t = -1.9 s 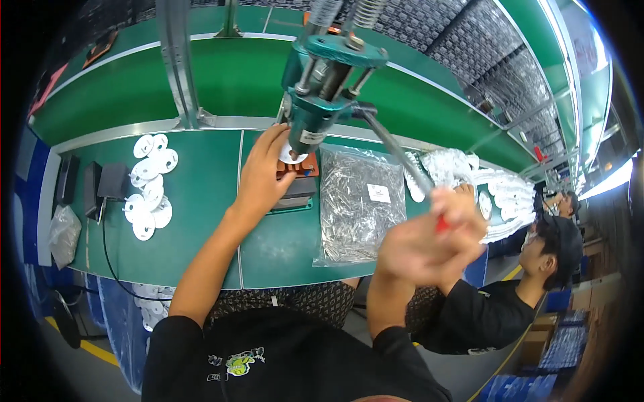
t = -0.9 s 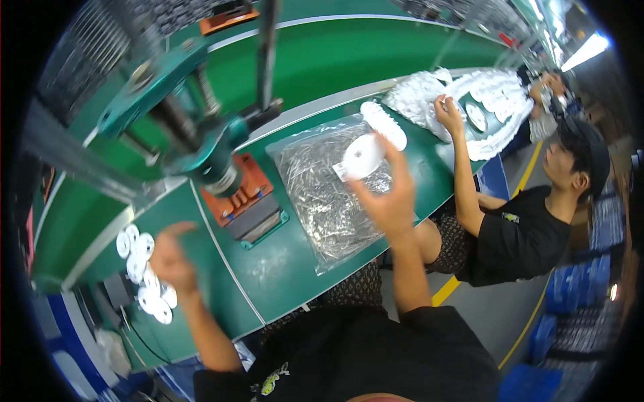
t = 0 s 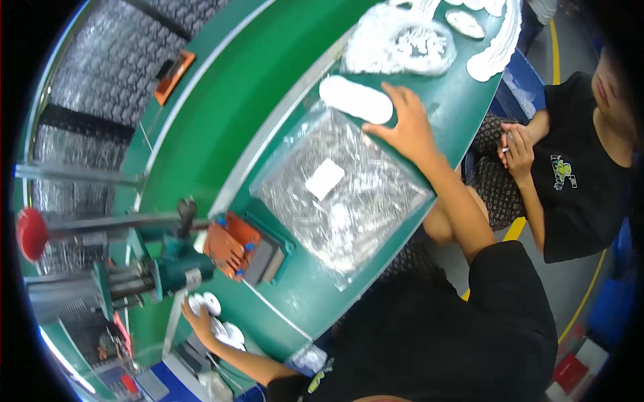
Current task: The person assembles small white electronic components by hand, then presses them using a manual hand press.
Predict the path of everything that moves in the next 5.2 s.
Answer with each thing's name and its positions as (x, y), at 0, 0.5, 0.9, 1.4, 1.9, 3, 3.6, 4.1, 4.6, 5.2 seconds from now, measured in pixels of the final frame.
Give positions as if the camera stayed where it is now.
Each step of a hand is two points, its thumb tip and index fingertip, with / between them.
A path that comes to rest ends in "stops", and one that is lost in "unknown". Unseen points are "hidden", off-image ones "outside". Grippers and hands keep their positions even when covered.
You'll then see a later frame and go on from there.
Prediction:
white plastic disc: hidden hidden (197, 326) (300, 296) (304, 281) (300, 287) (301, 286) (255, 280) (225, 247) (216, 270)
thin metal pin: hidden hidden hidden hidden (378, 254) (317, 283) (308, 287) (257, 280) hidden hidden
left hand: (200, 306)/(185, 296) (191, 300)/(182, 293) (193, 328)/(182, 321) (293, 303)/(277, 294) (313, 295)/(285, 278) (326, 288)/(311, 278) (323, 290)/(308, 279) (279, 288)/(262, 282) (253, 254)/(227, 248) (256, 242)/(225, 236)
right hand: (371, 125)/(388, 88) (363, 256)/(363, 251) (359, 250)/(354, 244) (360, 246)/(352, 242) (378, 245)/(365, 237) (322, 282)/(318, 279) (319, 291)/(313, 287) (340, 279)/(329, 275) (344, 276)/(333, 277) unknown

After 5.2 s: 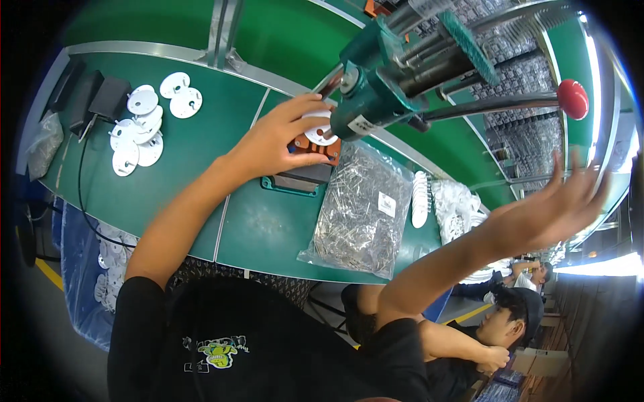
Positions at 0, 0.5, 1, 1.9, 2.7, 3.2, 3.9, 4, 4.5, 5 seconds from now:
press lever with red knob: (503, 104) (453, 192) (497, 155) (410, 66) stops
white plastic disc: (321, 127) (328, 126) (327, 130) (343, 186) (422, 224) stops
white plastic disc: (175, 85) (175, 85) (175, 85) (175, 85) (175, 85) (175, 85) (192, 83) (197, 81) (220, 72) (237, 85)
left hand: (323, 160)/(329, 125) (321, 154)/(340, 119) (314, 149)/(330, 114) (313, 194)/(309, 177) (174, 93)/(173, 75) (186, 90)/(187, 72) (192, 85)/(191, 70) (196, 84)/(194, 70) (203, 74)/(202, 67) (218, 76)/(218, 61)
right hand: (569, 169)/(580, 158) (481, 301)/(458, 283) (583, 222)/(585, 180) (317, 199)/(360, 187) (411, 221)/(427, 223) (415, 219)/(430, 222) (422, 263)/(431, 264) (375, 275)/(385, 272) (326, 249)/(339, 245) (335, 260)/(343, 257)

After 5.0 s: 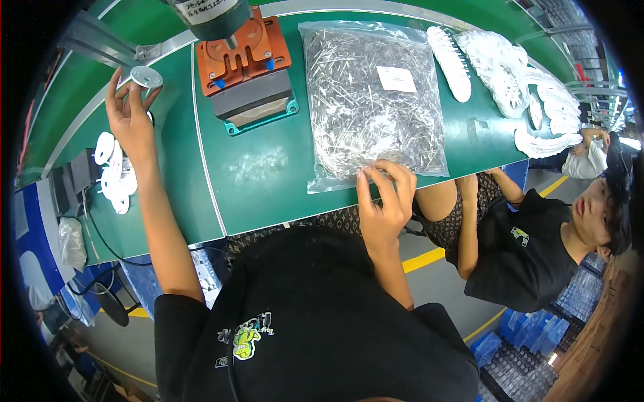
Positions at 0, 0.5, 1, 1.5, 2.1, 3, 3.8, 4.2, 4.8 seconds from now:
press lever with red knob: outside outside outside outside outside outside outside (403, 30) hidden
white plastic disc: (146, 77) (165, 94) (260, 170) (260, 170) (261, 168) (246, 29) (239, 49) (245, 38) (230, 53)
thin metal pin: hidden (349, 191) (284, 181) (266, 180) (260, 178) hidden hidden hidden hidden
left hand: (135, 83)/(130, 72) (143, 101)/(148, 87) (264, 196)/(250, 172) (275, 193)/(260, 173) (269, 191)/(259, 171) (243, 69)/(226, 41) (283, 70)/(243, 22) (270, 66)/(244, 15) (246, 71)/(223, 41)
right hand: (361, 176)/(368, 169) (352, 197)/(345, 179) (297, 186)/(296, 174) (276, 180)/(276, 172) (268, 182)/(270, 172) (275, 198)/(273, 182) unknown

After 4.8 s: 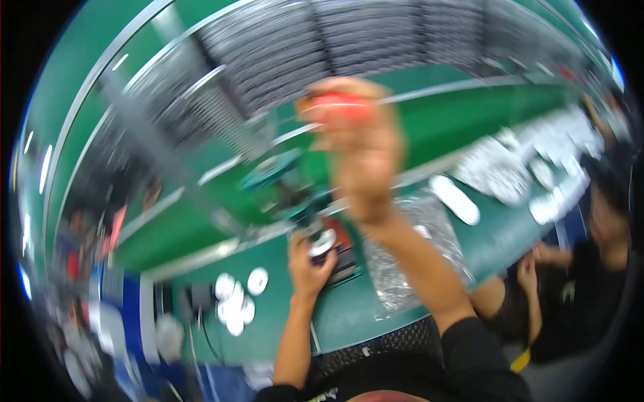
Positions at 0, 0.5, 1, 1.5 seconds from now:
white plastic disc: (322, 243) (357, 310) (394, 278) (480, 220)
left hand: (332, 252)/(314, 234) (345, 314)/(347, 302) (342, 318)/(363, 294) (266, 284)/(256, 271)
right hand: (337, 130)/(337, 102) (365, 323)/(373, 311) (393, 293)/(407, 273) (472, 225)/(483, 215)

